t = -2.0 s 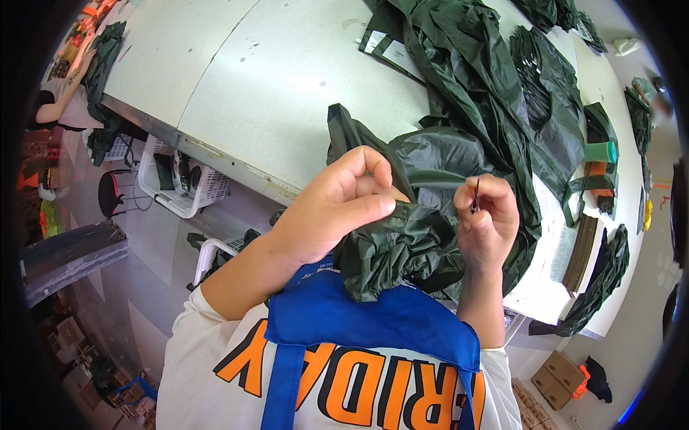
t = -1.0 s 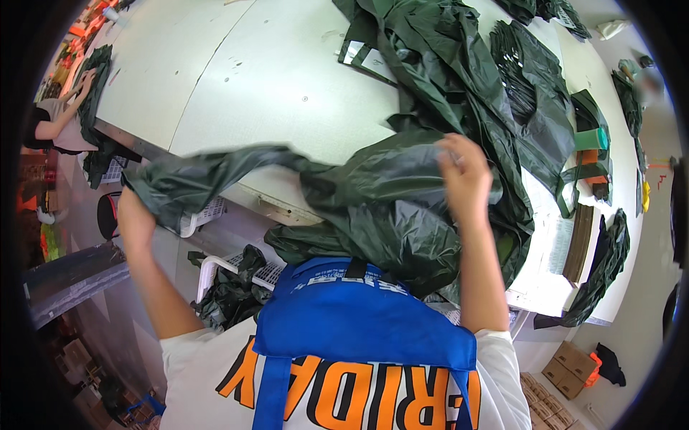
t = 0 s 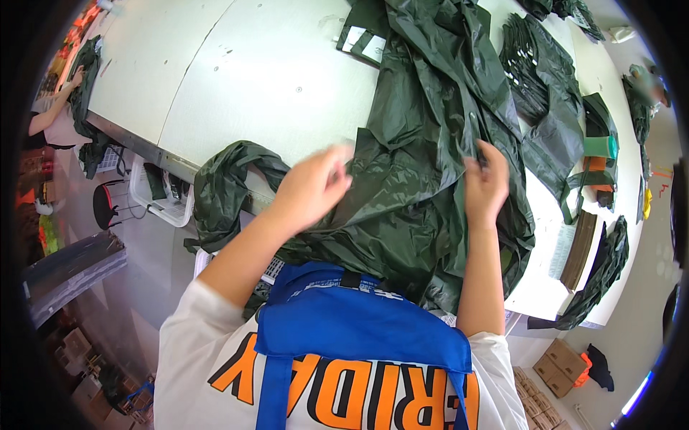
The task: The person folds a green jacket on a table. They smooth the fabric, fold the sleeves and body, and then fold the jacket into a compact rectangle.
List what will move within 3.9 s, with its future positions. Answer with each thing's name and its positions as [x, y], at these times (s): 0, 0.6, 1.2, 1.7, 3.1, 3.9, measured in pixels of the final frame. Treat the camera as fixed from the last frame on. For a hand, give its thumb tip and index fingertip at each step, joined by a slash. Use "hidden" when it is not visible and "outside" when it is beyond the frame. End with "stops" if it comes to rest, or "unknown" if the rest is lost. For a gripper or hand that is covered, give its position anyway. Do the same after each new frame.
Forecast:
dark green rain jacket: [425, 167] [428, 167] [435, 170] [399, 155] [412, 156] [431, 170]
small thread snips: [481, 161] [475, 231] [442, 263] [493, 186] [563, 146] [520, 241]
left hand: [346, 184]/[347, 157] [364, 206]/[364, 209] [361, 213]/[378, 188] [227, 144]/[230, 114] [394, 176]/[406, 158] [351, 145]/[366, 140]
right hand: [471, 160]/[480, 144] [467, 219]/[472, 218] [438, 234]/[447, 233] [497, 181]/[498, 179] [553, 140]/[550, 132] [501, 242]/[502, 234]

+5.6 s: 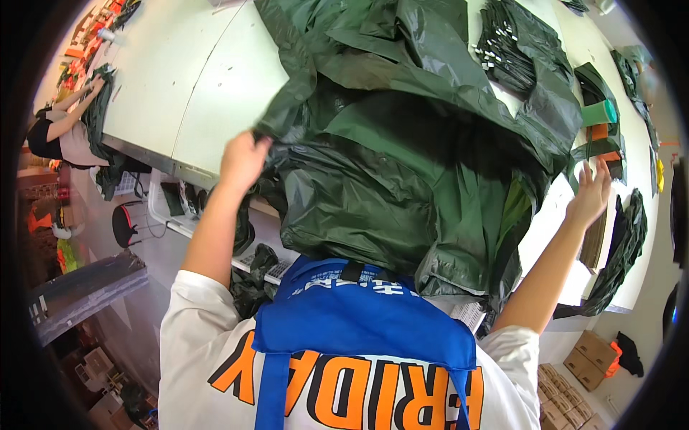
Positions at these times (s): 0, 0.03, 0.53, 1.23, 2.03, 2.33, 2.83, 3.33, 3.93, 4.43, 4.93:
dark green rain jacket: [398, 145] [395, 147] [386, 155] [375, 131] [351, 101] [343, 95] [354, 111] [336, 94] [357, 106] [358, 110] [351, 102]
small thread snips: [590, 172] [590, 172] [437, 211] [527, 188] [402, 113] [402, 114] [416, 113] [325, 134] [359, 213] [357, 154] [366, 159]
left hand: [266, 140]/[261, 132] [256, 133]/[253, 131] [231, 129]/[230, 119] [354, 71]/[351, 64] [381, 149]/[365, 139] [376, 142]/[379, 136] [246, 110]/[233, 97] [263, 102]/[265, 82] [280, 111]/[284, 105] [312, 170]/[293, 146] [322, 144]/[321, 136]
right hand: [596, 168]/[593, 159] [601, 175]/[598, 166] [432, 212]/[425, 206] [513, 196]/[497, 195] [402, 142]/[399, 133] [394, 142]/[394, 131] [407, 134]/[408, 127] [323, 155]/[322, 144] [364, 224]/[359, 216] [348, 170]/[351, 165] [353, 177]/[354, 170]

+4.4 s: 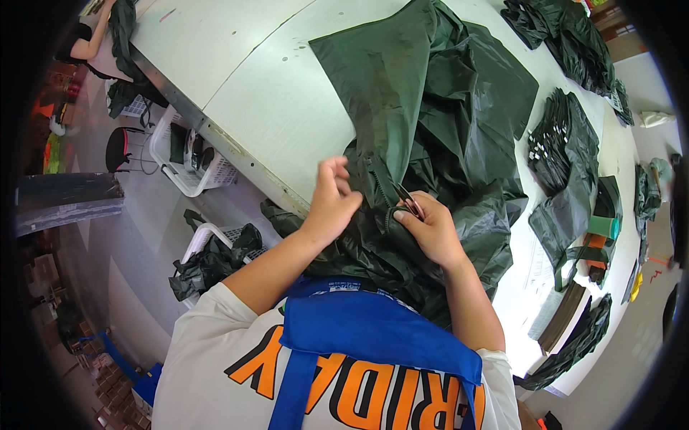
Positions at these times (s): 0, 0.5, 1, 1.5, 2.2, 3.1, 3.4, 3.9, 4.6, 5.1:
dark green rain jacket: [425, 161] [426, 154] [428, 156] [425, 152] [433, 158] [427, 161] [426, 163] [428, 167] [432, 175] [429, 174]
small thread snips: [410, 203] [418, 212] [425, 211] [426, 223] [453, 217] [438, 237] [451, 240] [463, 228] [448, 238] [496, 212]
left hand: [357, 195]/[347, 163] [384, 182]/[385, 172] [394, 182]/[396, 173] [396, 193]/[394, 190] [419, 210]/[421, 208] [414, 219]/[417, 217] [414, 207]/[412, 207] [427, 226]/[423, 223] [422, 214]/[427, 215] [418, 207]/[422, 211]
right hand: [397, 215]/[400, 209] [400, 224]/[402, 217] [406, 226]/[408, 222] [412, 240]/[414, 231] [438, 225]/[445, 227] [433, 240]/[437, 232] [432, 239]/[439, 232] [441, 235]/[446, 225] [449, 253]/[461, 238] [460, 230]/[472, 208]

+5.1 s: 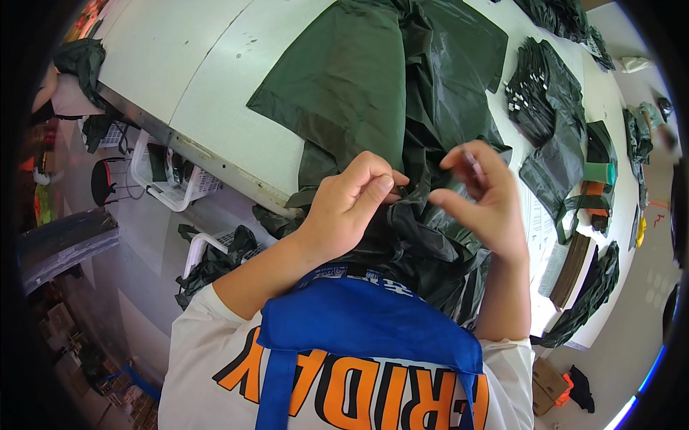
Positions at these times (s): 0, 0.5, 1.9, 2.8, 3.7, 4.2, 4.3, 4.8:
dark green rain jacket: [393, 140] [393, 138] [395, 132] [386, 137] [418, 131] [415, 131] [417, 128] [399, 156]
small thread snips: [474, 169] [439, 185] [455, 182] [469, 194] [452, 176] [463, 179] [459, 171] [493, 233]
left hand: [386, 177]/[392, 180] [385, 188]/[385, 171] [408, 191]/[414, 178] [300, 72]/[270, 51] [425, 168]/[423, 164] [422, 186]/[419, 178] [425, 185]/[419, 170] [289, 114]/[259, 105]
right hand: [436, 195]/[446, 169] [422, 196]/[424, 185] [425, 188]/[445, 171] [445, 204]/[458, 195] [435, 190]/[449, 174] [433, 187]/[448, 175] [433, 181]/[449, 170] [466, 237]/[473, 243]

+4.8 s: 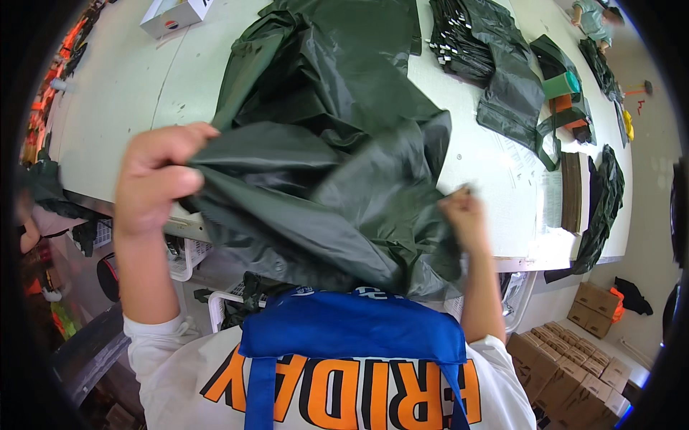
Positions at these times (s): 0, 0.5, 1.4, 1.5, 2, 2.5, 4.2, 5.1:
dark green rain jacket: [328, 161] [342, 174] [372, 232] [352, 247] [321, 216] [316, 203] [335, 117] [279, 176]
small thread snips: [469, 191] [434, 90] [454, 133] [457, 141] [385, 152] [388, 128] hidden [269, 182]
left hand: [192, 181]/[175, 182] [306, 47]/[264, 63] [370, 134]/[330, 137] [359, 191]/[311, 190] [326, 197]/[317, 179] [333, 163]/[303, 179] unknown
right hand: [444, 205]/[453, 208] [410, 84]/[385, 91] [398, 149]/[392, 139] [398, 192]/[393, 121] [351, 180]/[362, 172] [362, 140]/[362, 131] [577, 233]/[578, 231] [266, 189]/[261, 183]

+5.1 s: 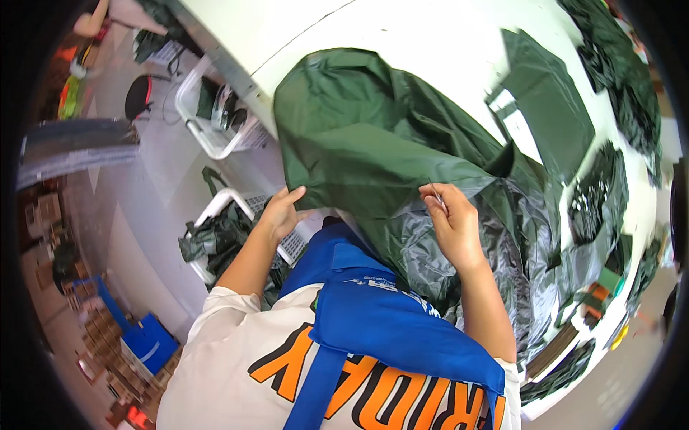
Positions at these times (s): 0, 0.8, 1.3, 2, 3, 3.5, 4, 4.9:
dark green rain jacket: [431, 188] [381, 194] [390, 193] [392, 190] [411, 184] [426, 176] [413, 174] [407, 228]
small thread snips: [439, 199] [396, 207] [369, 244] [367, 240] [462, 135] [419, 152] [465, 93] [461, 126]
left hand: [301, 185]/[307, 180] [322, 237]/[343, 189] [329, 232]/[352, 191] [331, 222]/[352, 177] [257, 222]/[260, 199] [324, 61]/[311, 49] [352, 117]/[347, 66] [372, 189]/[366, 143]
right hand: [432, 201]/[429, 191] [382, 233]/[395, 196] [379, 259]/[372, 231] [380, 253]/[374, 226] [458, 133]/[456, 126] [413, 160]/[424, 152] [422, 107]/[442, 83] [440, 146]/[424, 133]

